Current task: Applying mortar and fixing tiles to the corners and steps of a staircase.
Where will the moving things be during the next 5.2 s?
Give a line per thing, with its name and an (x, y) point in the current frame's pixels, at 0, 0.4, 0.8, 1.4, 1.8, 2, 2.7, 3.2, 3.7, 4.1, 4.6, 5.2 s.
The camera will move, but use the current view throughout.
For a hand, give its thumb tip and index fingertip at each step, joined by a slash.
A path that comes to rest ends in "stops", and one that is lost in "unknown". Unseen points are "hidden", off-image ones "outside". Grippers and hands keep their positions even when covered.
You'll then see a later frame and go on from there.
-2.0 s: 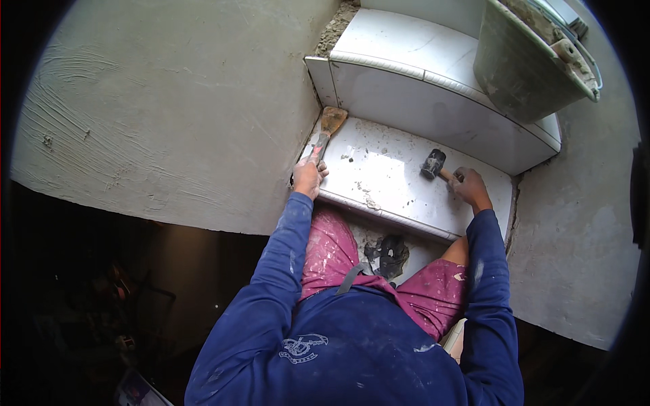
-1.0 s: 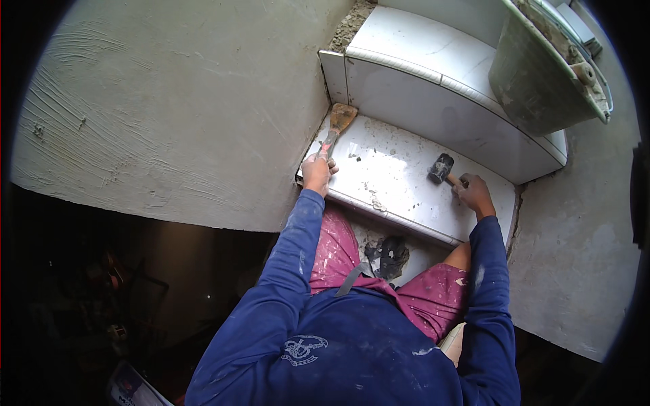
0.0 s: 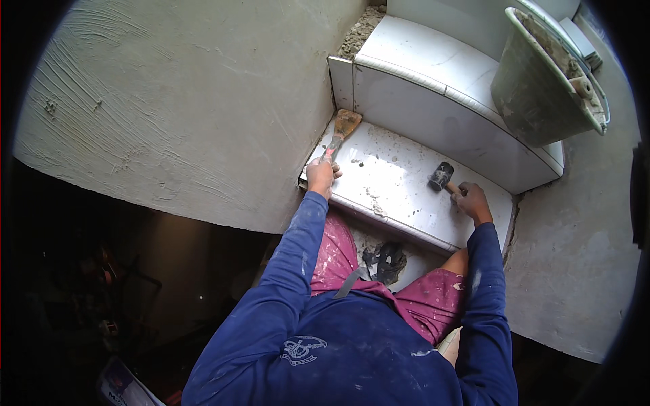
rusty putty knife with grey and red handle: (338, 137) (342, 139) (339, 135) (370, 161) (413, 178) stops
black rubber mallet with wooden handle: (449, 186) (450, 186) (451, 186) (460, 194) (464, 187) (468, 196) stops
thin worn wooden strip: hidden hidden hidden hidden hidden hidden (441, 377) (464, 354) (401, 196) (391, 128) (392, 115) (394, 103)
left hand: (329, 153)/(332, 157) (334, 157)/(338, 161) (327, 151)/(331, 156) (353, 176)/(356, 180) (360, 179)/(355, 171) (350, 201)/(351, 202) (354, 210)/(353, 210) (371, 228)/(372, 225) (403, 192)/(409, 194) (368, 114)/(372, 118) (374, 101)/(376, 109) (373, 87)/(375, 94)
right hand: (454, 196)/(459, 191) (455, 195)/(459, 190) (455, 195)/(458, 190) (462, 202)/(466, 195) (483, 185)/(484, 184) (506, 208)/(507, 207) (425, 334)/(424, 333) (458, 355)/(466, 349) (428, 232)/(435, 208) (464, 255)/(475, 244) (466, 249)/(471, 244) (464, 251)/(469, 246)

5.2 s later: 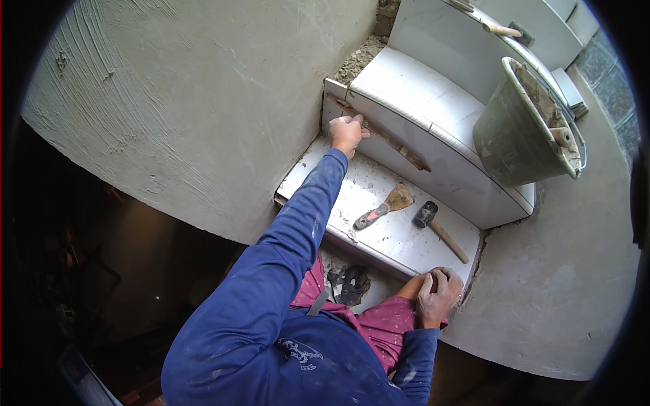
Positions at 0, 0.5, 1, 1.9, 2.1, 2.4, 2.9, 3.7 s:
thin worn wooden strip: (379, 132) (378, 149) (373, 159) (461, 291) (439, 354) (417, 391) hidden hidden
left hand: (361, 114)/(361, 120) (354, 135)/(357, 139) (352, 146)/(354, 148) (431, 265)/(436, 265) (355, 228)/(361, 227) (314, 223)/(318, 226) (362, 205)/(361, 197) (321, 277)/(320, 271)
right hand: (430, 279)/(435, 274) (432, 278)/(436, 274) (430, 279)/(435, 275) (447, 330)/(456, 322) (419, 382)/(427, 380) outside (434, 376)/(440, 379) (377, 384)/(407, 357)

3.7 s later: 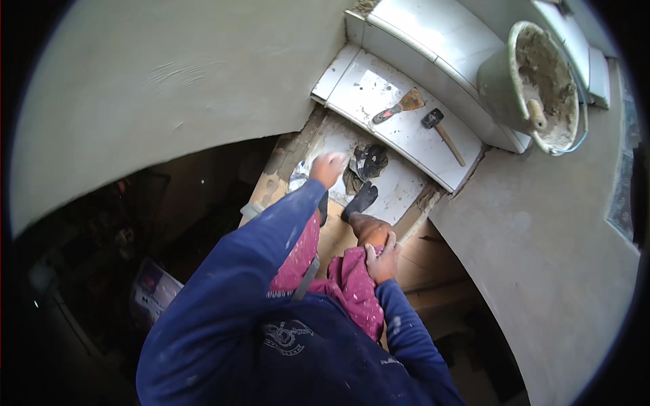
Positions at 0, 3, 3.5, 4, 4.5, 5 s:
mortar trowel with wooden handle: (534, 109) (555, 118) (544, 110) (541, 124) (547, 75) (547, 75)
left hand: (342, 159)/(342, 154) (465, 82)/(455, 78) (502, 74)/(485, 69) (370, 102)/(364, 106) (362, 108)/(359, 114) (341, 113)/(339, 119)
right hand: (369, 245)/(394, 231) (554, 139)/(552, 139) (545, 144)/(542, 137) (542, 147)/(543, 140) (424, 5)/outside outside

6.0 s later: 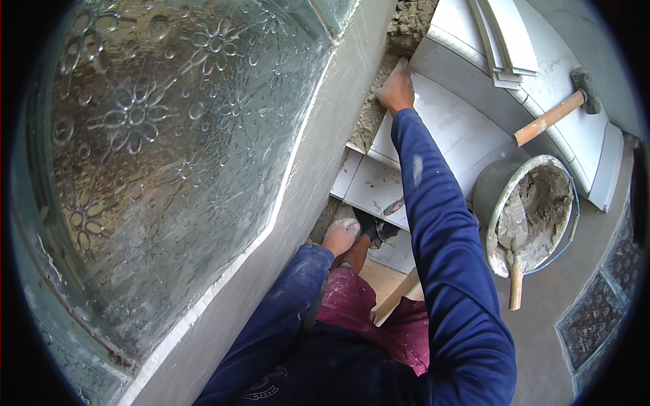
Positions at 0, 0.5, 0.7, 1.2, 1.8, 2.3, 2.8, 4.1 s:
rusty putty knife with grey and red handle: (395, 206) (395, 206) (395, 206) (408, 197) (408, 134) (397, 68) (404, 73) (400, 81)
right hand: (382, 86)/(405, 58) (382, 118)/(395, 103) (392, 203)/(396, 200) (395, 198)/(404, 202) (411, 154)/(414, 133) (407, 82)/(409, 86) (410, 92)/(411, 92) (393, 104)/(404, 87)

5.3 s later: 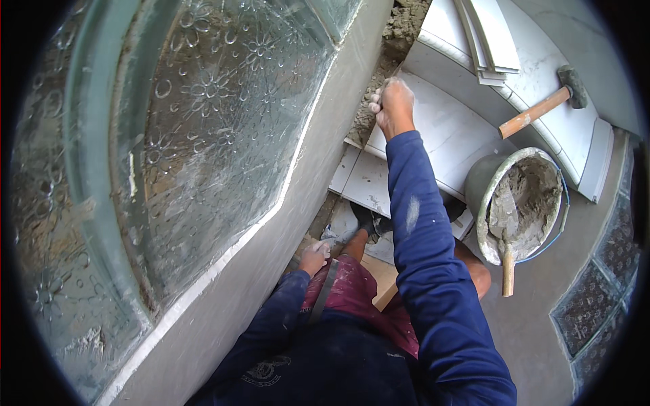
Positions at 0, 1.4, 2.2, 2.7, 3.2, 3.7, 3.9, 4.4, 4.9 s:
rusty putty knife with grey and red handle: (390, 79) hidden hidden hidden (386, 82) (399, 82) (380, 102) (377, 117) (381, 118)
left hand: (326, 245)/(328, 245) (379, 123)/(390, 123) (386, 66)/(389, 72) (384, 91)/(368, 89) (378, 134)/(361, 127) (363, 154)/(350, 148) (354, 154)/(343, 151) (352, 148)/(352, 140) (352, 147)/(351, 140)
right hand: (386, 86)/(386, 77) (372, 70)/(373, 66) (381, 59)/(373, 66) (384, 83)/(381, 83) (394, 85)/(391, 88) (396, 87)/(390, 84) (386, 105)/(379, 104) (383, 120)/(375, 121) (385, 131)/(376, 132)

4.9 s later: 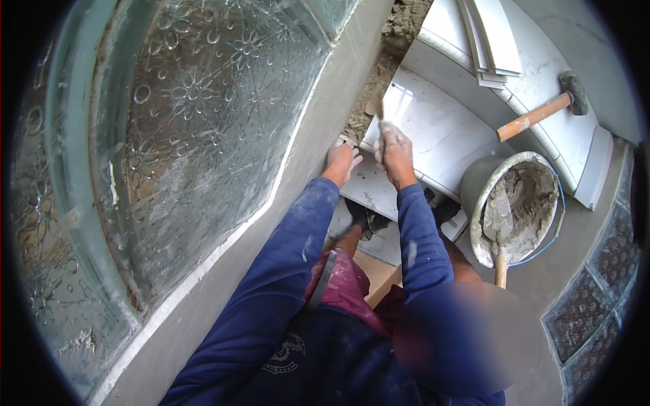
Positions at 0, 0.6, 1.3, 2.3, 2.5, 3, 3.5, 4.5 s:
rusty putty knife with grey and red handle: (380, 116) (406, 192) (432, 179) (390, 73) (392, 74) (390, 75) (406, 90) (404, 89)
small flat grey shard: hidden (357, 115) (429, 125) (460, 140) (460, 140) (460, 140) (460, 140) hidden
left hand: (350, 143)/(349, 136) (351, 122)/(341, 120) (418, 132)/(401, 125) (415, 158)/(410, 118) (415, 157)/(410, 118) unknown
right hand: (383, 129)/(374, 129) (406, 201)/(405, 190) (426, 199)/(433, 184) (400, 85)/(399, 78) (402, 86)/(400, 78) (400, 81)/(400, 74) (414, 96)/(416, 91) (411, 101)/(414, 90)

